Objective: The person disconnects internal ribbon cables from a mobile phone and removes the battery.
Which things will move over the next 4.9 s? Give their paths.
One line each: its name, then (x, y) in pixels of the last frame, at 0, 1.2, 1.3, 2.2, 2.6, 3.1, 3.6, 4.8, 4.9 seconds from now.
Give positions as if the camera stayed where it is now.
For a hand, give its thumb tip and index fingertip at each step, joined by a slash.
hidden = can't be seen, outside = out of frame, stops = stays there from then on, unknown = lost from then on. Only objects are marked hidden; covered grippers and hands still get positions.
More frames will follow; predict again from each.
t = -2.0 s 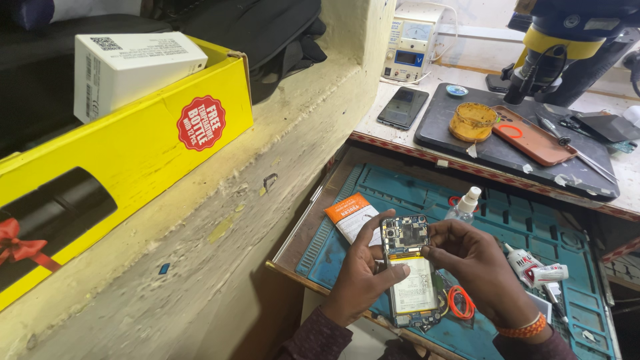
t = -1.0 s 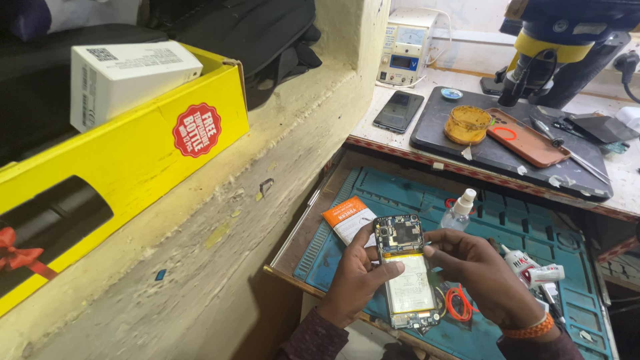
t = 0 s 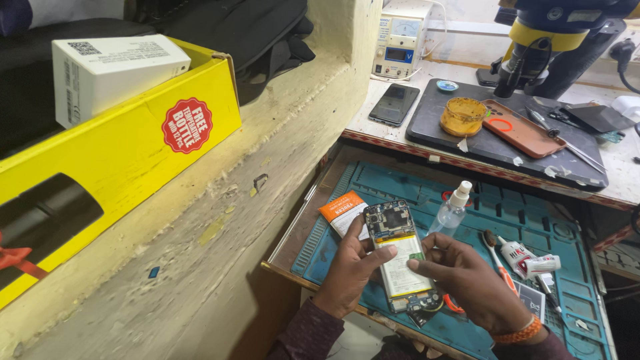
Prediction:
opened smartphone with exposed circuit board: (401, 256) (405, 243) (406, 245) (410, 252) (409, 253) (409, 254) (410, 254) (409, 244) (409, 245)
white phone battery with yellow edges: (404, 266) (409, 251) (410, 253) (412, 261) (412, 264) (412, 266) (413, 266) (412, 254) (412, 255)
left hand: (395, 250)/(387, 213) (402, 258)/(390, 217) (392, 244)/(390, 217) (406, 278)/(392, 218) (404, 280)/(391, 218) (405, 282)/(402, 227) (405, 284)/(404, 230) (400, 263)/(393, 216) (400, 265)/(392, 217)
right hand: (410, 264)/(410, 257) (422, 252)/(436, 247) (425, 248)/(436, 244) (420, 249)/(417, 243) (422, 248)/(412, 250) (423, 243)/(409, 245) (419, 240)/(411, 243) (431, 248)/(443, 238) (426, 249)/(443, 253)

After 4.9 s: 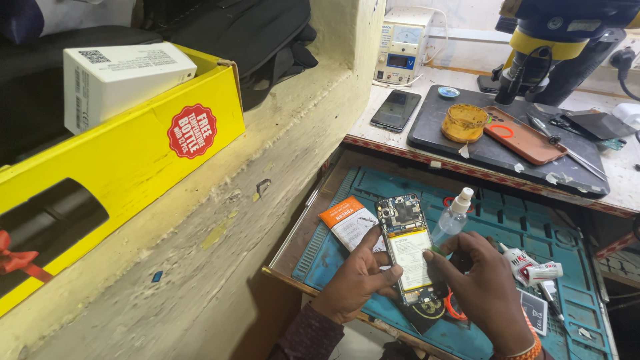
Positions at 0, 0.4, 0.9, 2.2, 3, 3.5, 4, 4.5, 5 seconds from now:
opened smartphone with exposed circuit board: (409, 249) (408, 249) (406, 250) (400, 250) (401, 250) (398, 250) (408, 253) (408, 267) (409, 275)
white phone battery with yellow edges: (412, 259) (415, 258) (418, 258) (425, 249) (403, 254) (400, 261) (407, 268) (412, 292) (413, 304)
left hand: (400, 268)/(392, 221) (400, 271)/(387, 218) (400, 264)/(370, 208) (411, 267)/(415, 255) (397, 265)/(380, 216) (396, 248)/(384, 219) (409, 257)/(393, 216) (419, 261)/(401, 230) (423, 272)/(399, 242)
right hand: (426, 253)/(443, 257) (434, 256)/(443, 256) (430, 247)/(424, 247) (442, 240)/(430, 243) (405, 260)/(418, 239) (417, 255)/(418, 253) (432, 242)/(424, 242) (433, 269)/(433, 256) (440, 280)/(440, 262)

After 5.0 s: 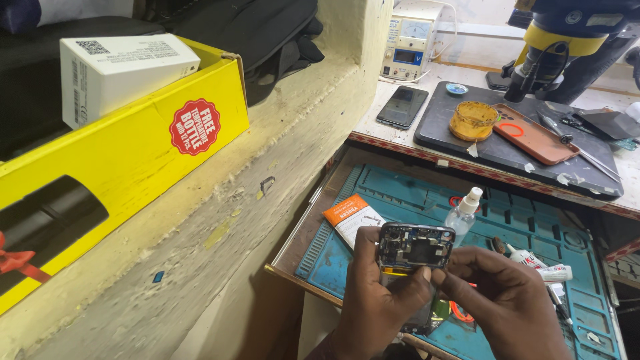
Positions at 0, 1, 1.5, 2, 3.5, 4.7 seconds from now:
opened smartphone with exposed circuit board: (412, 275) (399, 281) (396, 274) stops
white phone battery with yellow edges: (416, 304) (399, 299) (398, 288) stops
left hand: (427, 273)/(402, 241) (408, 257)/(399, 230) (408, 250)/(393, 227) (408, 250)/(393, 228) (405, 249)/(392, 233) (400, 241)/(383, 228)
right hand: (443, 281)/(444, 262) (424, 291)/(422, 261) (434, 268)/(421, 256) (416, 284)/(414, 268) (524, 179)/(530, 168) (412, 300)/(414, 285)

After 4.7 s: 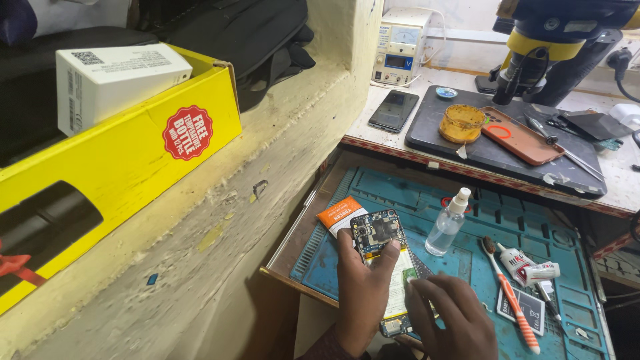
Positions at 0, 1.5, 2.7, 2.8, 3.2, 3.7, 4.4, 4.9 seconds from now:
left hand: (394, 242)/(377, 230) (386, 243)/(368, 225) (393, 249)/(377, 237) (394, 250)/(379, 237) (395, 249)/(379, 237) (400, 247)/(382, 232) (403, 251)/(384, 235) (415, 270)/(381, 235)
right hand: (407, 300)/(409, 285) (393, 323)/(404, 290) (400, 327)/(404, 297) (398, 332)/(402, 302) (389, 330)/(392, 296) (416, 295)/(415, 268) (411, 300)/(410, 276) (419, 293)/(430, 273)

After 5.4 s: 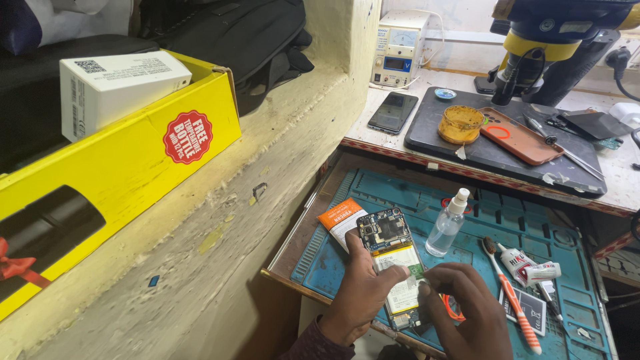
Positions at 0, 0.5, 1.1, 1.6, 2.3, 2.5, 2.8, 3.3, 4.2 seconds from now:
opened smartphone with exposed circuit board: (394, 269) (396, 272) (404, 283) (393, 255) (400, 257) (398, 259) (398, 258) (408, 260) (393, 253)
white phone battery with yellow edges: (400, 280) (402, 284) (407, 299) (396, 264) (403, 265) (400, 266) (399, 266) (409, 271) (394, 261)
left hand: (404, 272)/(378, 226) (404, 253)/(385, 233) (406, 256)/(394, 243) (380, 233)/(381, 222) (400, 245)/(390, 222) (397, 246)/(387, 225) (397, 246)/(387, 225) (412, 253)/(402, 217) (397, 231)/(390, 220)
right hand: (423, 289)/(426, 283) (434, 287)/(433, 276) (424, 264)/(418, 264) (416, 297)/(410, 277) (422, 286)/(409, 276) (418, 289)/(407, 278) (416, 289)/(407, 280) (422, 291)/(417, 285) (527, 321)/(529, 317)

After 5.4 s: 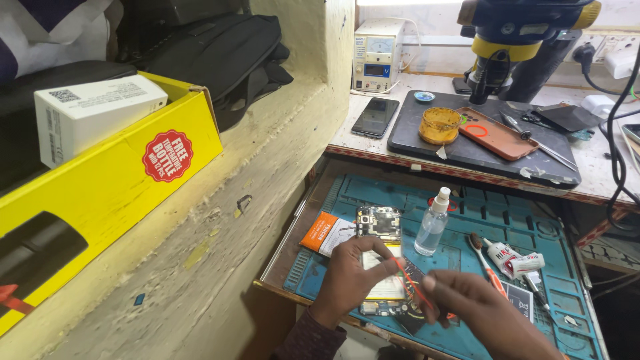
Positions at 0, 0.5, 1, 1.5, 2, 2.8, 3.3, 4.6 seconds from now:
opened smartphone with exposed circuit board: (381, 260) (384, 267) (398, 278) (397, 270) (390, 265) (393, 270) (395, 266) (394, 262)
white phone battery with yellow edges: (383, 272) (386, 274) (397, 290) (399, 282) (394, 274) (397, 277) (400, 275) (395, 272)
orange rubber band: (414, 285) (448, 246) (414, 266) (408, 268) (400, 262) (401, 267) (405, 258) (395, 260)
left hand: (400, 266)/(391, 267) (393, 250)/(388, 227) (404, 268)/(363, 194) (400, 257)/(372, 215) (387, 247)/(364, 217) (386, 249)/(367, 224) (388, 252)/(362, 220) (386, 257)/(383, 238)
right hand: (427, 286)/(424, 306) (449, 260)/(445, 215) (405, 312)/(409, 255) (434, 283)/(419, 272) (421, 311)/(416, 296) (413, 323)/(405, 296) (432, 299)/(413, 283) (601, 298)/(594, 290)

